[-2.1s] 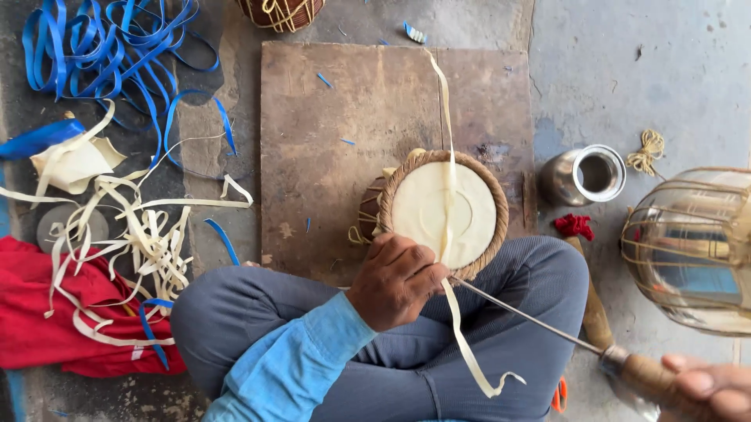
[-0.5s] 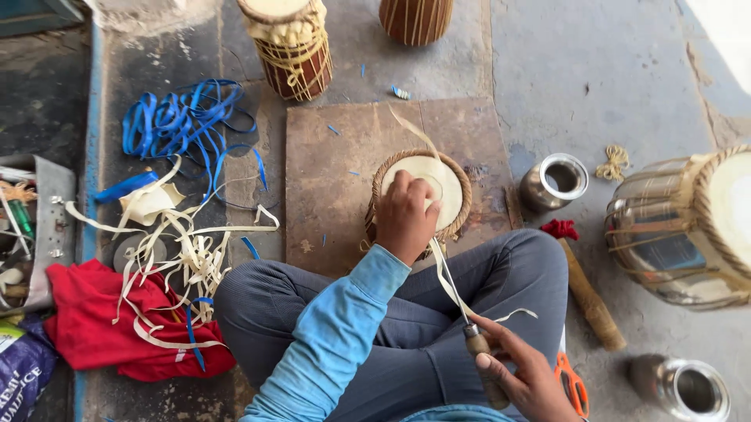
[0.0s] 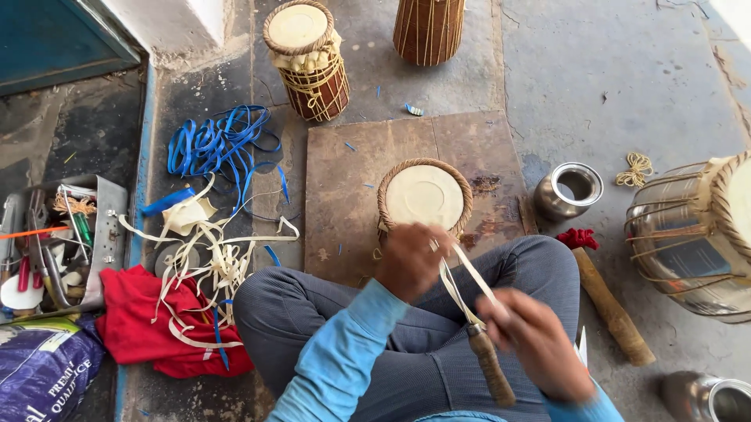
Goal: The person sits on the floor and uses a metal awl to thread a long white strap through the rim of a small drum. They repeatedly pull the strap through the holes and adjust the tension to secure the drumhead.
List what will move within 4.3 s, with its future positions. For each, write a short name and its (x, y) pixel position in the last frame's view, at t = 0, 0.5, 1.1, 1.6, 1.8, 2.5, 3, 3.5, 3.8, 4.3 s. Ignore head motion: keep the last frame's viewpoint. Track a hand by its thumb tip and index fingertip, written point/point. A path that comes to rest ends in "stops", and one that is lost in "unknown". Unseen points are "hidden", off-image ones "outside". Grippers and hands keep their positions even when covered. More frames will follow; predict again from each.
small wooden drum with braided rim: (425, 206) (425, 206) (418, 202) (414, 202) (416, 201) (408, 196) (418, 201) (415, 202) (411, 210) (424, 240)
metal awl with wooden handle: (473, 327) (473, 327) (473, 327) (457, 314) (458, 314) (523, 349) (399, 323) (402, 310) stops
long white strap: (460, 256) (457, 228) (423, 229) (417, 229) (418, 229) (424, 244) (420, 234) (418, 244) (462, 270) (427, 301)
left hand: (448, 247)/(452, 243) (510, 327)/(501, 322) (415, 216)/(394, 219) (414, 214)/(395, 222) (414, 214)/(395, 223) (421, 227)/(412, 224) (418, 232)/(412, 224) (423, 229)/(413, 224) (409, 234)/(408, 223) (416, 289)/(423, 274)
right hand: (500, 313)/(482, 316) (510, 338)/(507, 327) (485, 337)/(486, 313) (457, 340)/(451, 312) (461, 338)/(452, 313) (518, 379)/(509, 346) (403, 340)/(391, 323) (431, 246)/(433, 241) (610, 324)/(598, 331) (434, 303)/(427, 314)

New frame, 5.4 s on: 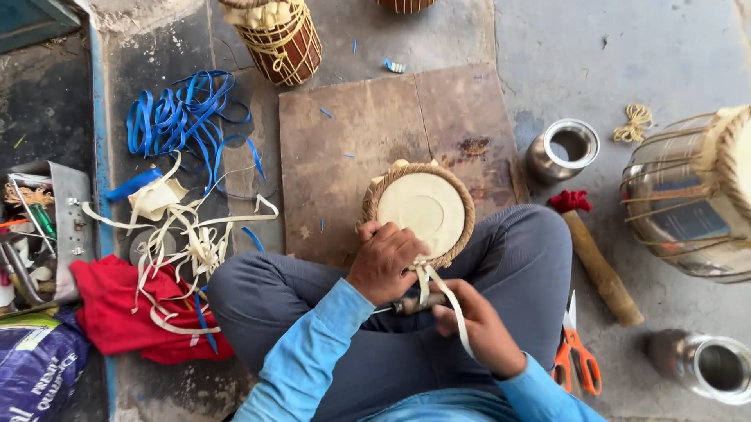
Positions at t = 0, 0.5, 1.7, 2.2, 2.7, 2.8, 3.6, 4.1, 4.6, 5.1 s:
small wooden drum with braided rim: (418, 216) (411, 181) (384, 150) (381, 151) (401, 160) (395, 154) stops
metal awl with wooden handle: (398, 307) (398, 307) (435, 188) (424, 187) (464, 180) (488, 205) (475, 190) (504, 188) (515, 166) (510, 162)
long white strap: (438, 282) (465, 235) (354, 72) (349, 78) (452, 148) (417, 144) (377, 121) (388, 122) stops
left hand: (417, 270)/(426, 254) (425, 239)/(425, 225) (383, 134)/(374, 121) (396, 140)/(373, 125) (439, 153)/(418, 156) (426, 141)/(408, 144) (402, 136)/(392, 148) (413, 144)/(401, 156) (412, 146)/(400, 157) (406, 144)/(394, 155)
right hand: (440, 303)/(432, 292) (576, 286)/(554, 279) (468, 225)/(468, 195) (460, 220)/(460, 190) (503, 219)/(508, 188) (534, 236)/(532, 211) (517, 235)/(514, 201) (553, 229)/(545, 194) (566, 199)/(548, 165) (557, 200)/(529, 167)

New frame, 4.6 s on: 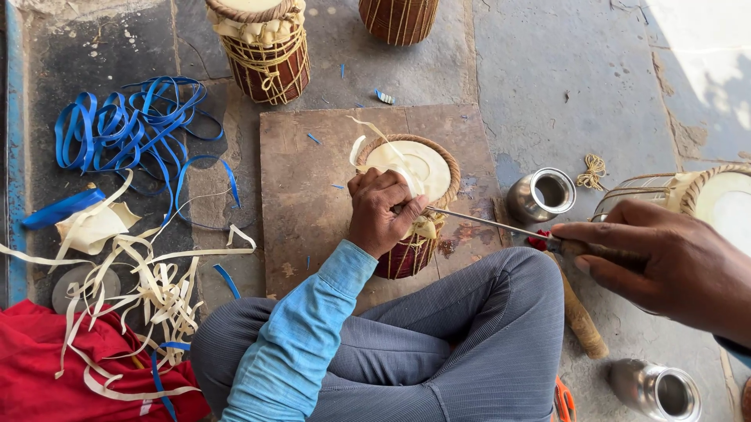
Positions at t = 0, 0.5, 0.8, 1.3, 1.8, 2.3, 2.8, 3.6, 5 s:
small wooden drum with braided rim: (407, 205) (404, 206) (403, 205) (392, 205) (386, 200) (390, 203) (396, 203) (409, 215) (417, 216)
metal awl with wooden handle: (552, 241) (545, 237) (548, 226) (504, 247) (453, 271) (435, 236) (421, 257) (431, 304) (431, 304)
long white strap: (401, 171) (397, 171) (397, 172) (377, 164) (357, 146) (358, 146) (391, 133) (436, 254) (430, 230)
left hand: (427, 199)/(409, 207) (419, 196)/(401, 204) (420, 198)/(403, 206) (401, 185)/(386, 193) (384, 170)/(374, 177) (378, 163)/(366, 177) (398, 188)/(388, 184) (429, 237)/(432, 239) (434, 227)/(421, 229)
right hand: (582, 269)/(560, 232) (574, 270)/(544, 233) (570, 253)/(540, 217) (517, 280)/(495, 230) (455, 303)/(433, 253) (441, 277)/(429, 233) (414, 289)/(423, 245) (439, 245)/(422, 261) (448, 263)/(445, 263)

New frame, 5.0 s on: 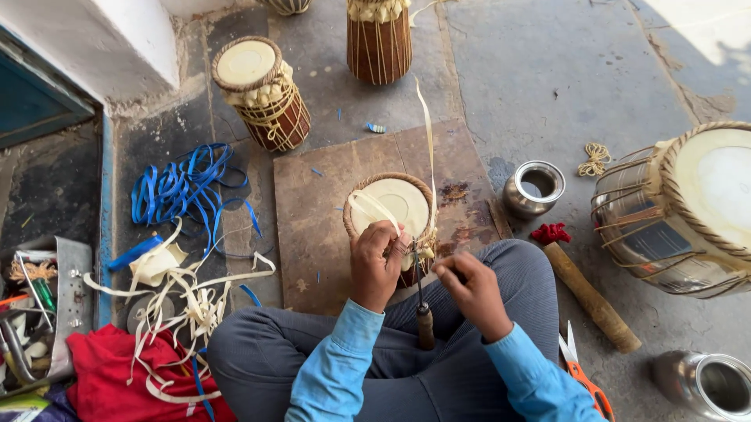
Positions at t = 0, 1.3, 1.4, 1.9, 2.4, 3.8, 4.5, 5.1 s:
metal awl with wooden handle: (422, 307) (427, 289) (425, 278) (396, 379) (412, 365) stops
long white strap: (413, 240) (418, 203) (414, 188) (420, 225) (420, 255) (445, 270) (426, 255) (423, 281)
left hand: (408, 235)/(399, 239) (414, 219)/(403, 210) (402, 202)/(394, 193) (410, 256)/(399, 240) (411, 272)/(402, 251) (420, 272)/(414, 247) (426, 271)/(409, 261) (430, 265)/(409, 262)
right hand: (439, 270)/(439, 270) (416, 295)/(417, 293) (420, 291)/(419, 289) (410, 385)/(397, 377) (420, 277)/(429, 280) (424, 291)/(424, 298) (433, 234)/(427, 235) (432, 355)/(418, 349)

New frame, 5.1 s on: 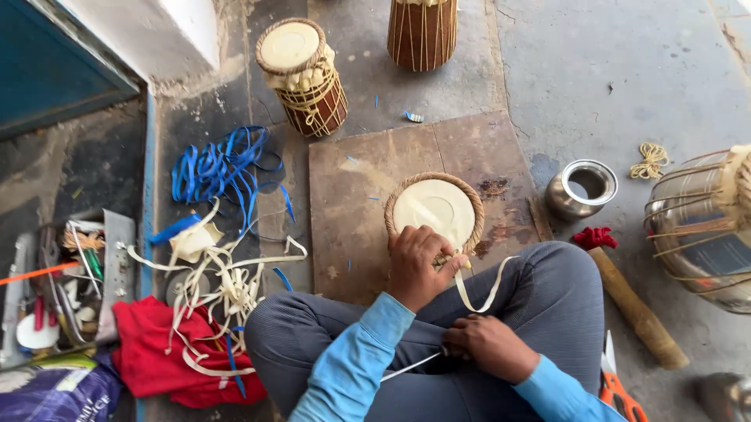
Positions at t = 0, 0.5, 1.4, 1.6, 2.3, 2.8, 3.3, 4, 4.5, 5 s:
small wooden drum with braided rim: (434, 223) (413, 198) (406, 195) (414, 205) (427, 226) (423, 225) (424, 226) (414, 221) (410, 218) (424, 225)
metal awl with wooden handle: (444, 351) (512, 265) (495, 256) (530, 291) (561, 349) (549, 341) (547, 322) (501, 308) (457, 288) (462, 321)
long white strap: (459, 272) (420, 204) (420, 214) (426, 220) (433, 238) (431, 246) (432, 252) (419, 225) (413, 222) (451, 267)
left hand: (467, 257)/(446, 253) (418, 187)/(404, 172) (428, 199)/(408, 188) (438, 233)/(421, 224) (446, 273)/(436, 264) (443, 273)/(445, 261) (445, 271)/(446, 257) (431, 244)/(431, 231) (425, 234)/(429, 225) (450, 262)/(458, 250)
right hand: (460, 347)/(445, 339) (515, 292)/(516, 258) (502, 287)/(504, 246) (539, 324)/(541, 277) (573, 387)/(568, 340) (563, 377)/(552, 325) (562, 351)/(544, 303) (510, 336)/(486, 293) (452, 319)/(451, 278) (468, 266)/(454, 278)

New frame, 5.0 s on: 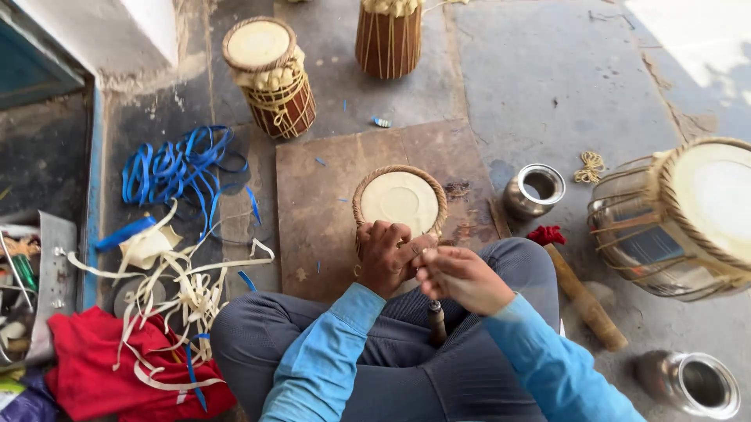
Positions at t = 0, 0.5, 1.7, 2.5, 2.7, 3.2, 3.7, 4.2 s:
small wooden drum with braided rim: (400, 217) (403, 222) (405, 217) (406, 211) (402, 203) (405, 223) stops
metal awl with wooden handle: (435, 307) (435, 307) (440, 295) (439, 284) (442, 274) (412, 371) (425, 353) (425, 353)
long white strap: (425, 258) (468, 240) (416, 234) (436, 234) (438, 232) (428, 263) (432, 253) (434, 283)
left hand: (425, 252)/(433, 240) (422, 227)/(411, 221) (431, 234)/(424, 229) (442, 229)/(433, 220) (430, 196)/(422, 188) (423, 247)/(423, 240) (427, 264)/(438, 255) (426, 265)/(415, 247)
right hand: (441, 256)/(427, 268) (520, 291)/(514, 290) (436, 302)/(438, 283) (425, 295)/(427, 277) (431, 281)/(425, 264) (420, 373)/(403, 370) (438, 281)/(434, 277) (471, 341)/(477, 321)

